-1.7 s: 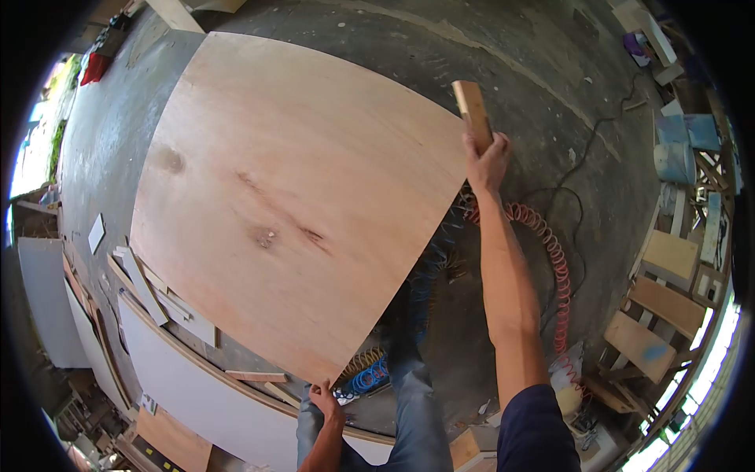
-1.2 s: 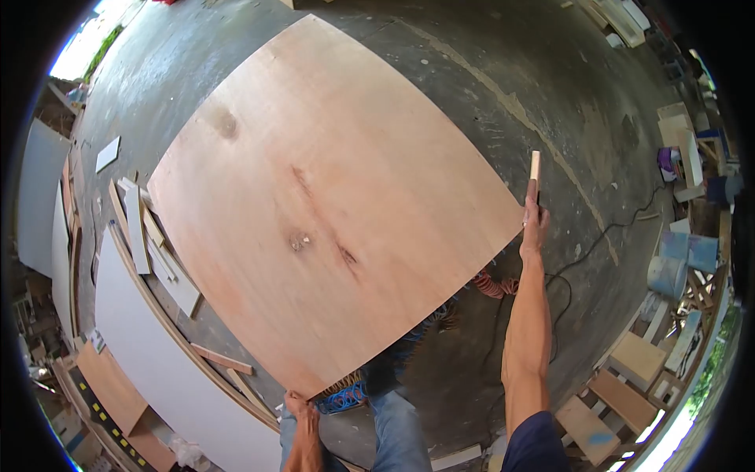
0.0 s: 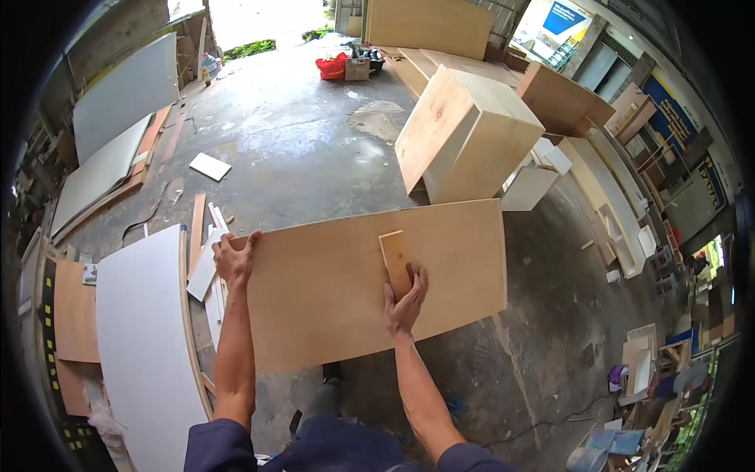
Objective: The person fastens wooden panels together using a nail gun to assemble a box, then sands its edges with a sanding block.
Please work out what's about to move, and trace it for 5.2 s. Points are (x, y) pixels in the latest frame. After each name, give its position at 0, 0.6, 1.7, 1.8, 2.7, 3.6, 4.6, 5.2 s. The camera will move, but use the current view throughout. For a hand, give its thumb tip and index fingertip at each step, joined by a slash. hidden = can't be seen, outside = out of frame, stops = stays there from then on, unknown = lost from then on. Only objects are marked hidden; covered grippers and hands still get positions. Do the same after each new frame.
plywood box with white interior: (360, 281) (347, 210) (350, 205) (349, 211) (343, 249) (344, 250) (364, 179) (364, 165)
wooden sanding block: (396, 265) (366, 198) (428, 171) (433, 182) (316, 183) (303, 181) (402, 169) (421, 145)
left hand: (260, 234)/(230, 235) (289, 180)/(281, 163) (334, 177)/(318, 172) (337, 192)/(320, 184) (347, 253)/(325, 239) (341, 238)/(320, 221) (307, 152)/(301, 139) (298, 150)/(292, 137)
right hand: (390, 286)/(424, 272) (361, 218)/(386, 200) (416, 187)/(440, 180) (421, 198)/(447, 191) (324, 198)/(340, 180) (307, 195)/(321, 178) (398, 185)/(419, 175) (406, 155)/(424, 156)

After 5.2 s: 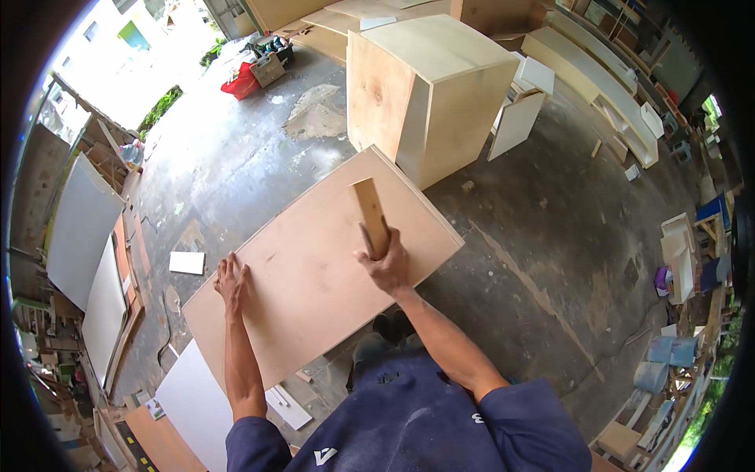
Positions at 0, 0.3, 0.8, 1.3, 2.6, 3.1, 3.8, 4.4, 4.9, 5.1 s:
plywood box with white interior: (319, 262) (320, 272) (319, 281) (382, 277) (604, 234) (611, 223) (597, 208) (587, 202) stops
wooden sanding block: (372, 218) (408, 164) (398, 167) (529, 182) (674, 296) (673, 278) (627, 196) (628, 188) (476, 55) (465, 50)
knotted plywood panel with white back: (377, 97) (377, 97) (377, 97) (377, 97) (377, 97) (377, 97) (377, 97) (377, 97) (364, 87) (359, 84)
left hand: (244, 267)/(230, 253) (211, 331)/(206, 335) (213, 339)/(224, 349) (203, 289)/(211, 317) (575, 152)/(557, 161) (584, 152)/(561, 142) (571, 169)/(561, 167) (439, 90)/(437, 96) (406, 96)/(383, 86) (392, 92)/(382, 89)
right hand: (359, 249)/(382, 229) (406, 186)/(434, 172) (391, 188)/(419, 183) (517, 204)/(535, 212) (665, 293)/(664, 307) (663, 271)/(667, 287) (617, 202)/(632, 210) (622, 188)/(636, 204) (478, 62)/(478, 62) (475, 56)/(473, 56)

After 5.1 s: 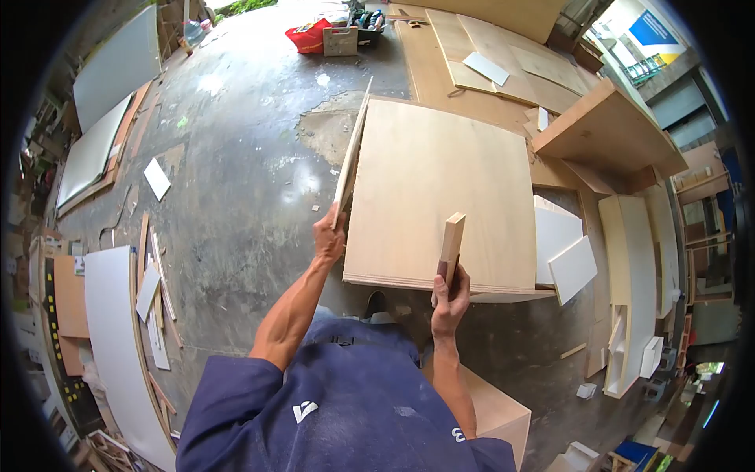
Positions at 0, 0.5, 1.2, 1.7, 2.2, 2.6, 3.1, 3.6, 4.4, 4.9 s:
wooden sanding block: (449, 254) (325, 244) (349, 305) (447, 336) (454, 343) (381, 302) (429, 304) (533, 297) (463, 295) (429, 290)
knotted plywood panel with white back: (353, 153) (234, 198) (188, 234) (422, 252) (449, 230) (456, 236) (462, 239) (467, 239) (446, 212) (421, 202)
left hand: (340, 217)/(333, 203) (192, 202)/(192, 197) (200, 330)/(200, 333) (327, 307)/(345, 325) (351, 300)/(372, 313) (384, 246)/(393, 225) (388, 244)/(397, 224) (387, 248)/(397, 229) (378, 237)/(389, 228) (365, 210)/(388, 219)
right hand: (445, 279)/(454, 266) (324, 257)/(313, 245) (284, 294)/(315, 246) (412, 318)/(434, 295) (457, 351)/(451, 332) (361, 317)/(390, 307) (405, 312)/(430, 307) (519, 298)/(534, 301) (447, 310)/(466, 296) (414, 307)/(430, 291)

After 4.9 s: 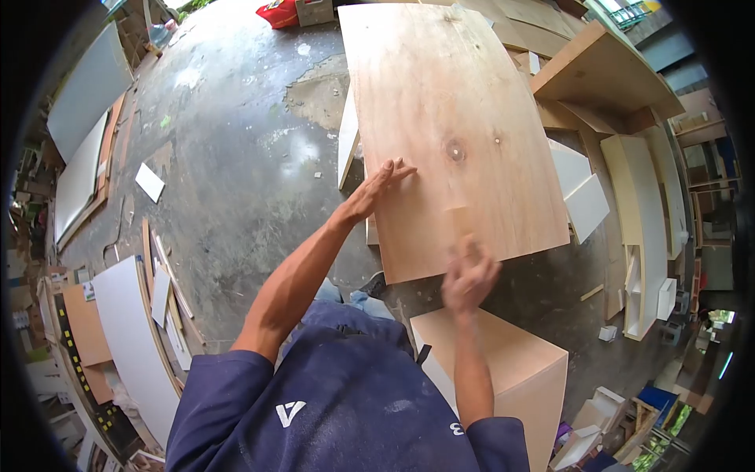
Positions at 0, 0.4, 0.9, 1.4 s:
wooden sanding block: (464, 236) (345, 287) (361, 276) (329, 236)
left hand: (390, 159)/(411, 169) (322, 154)/(355, 156) (338, 263)/(374, 256) (318, 233)/(339, 228)
right hand: (451, 256)/(464, 237) (354, 313)/(358, 286) (393, 273)/(355, 277) (423, 257)/(428, 257)

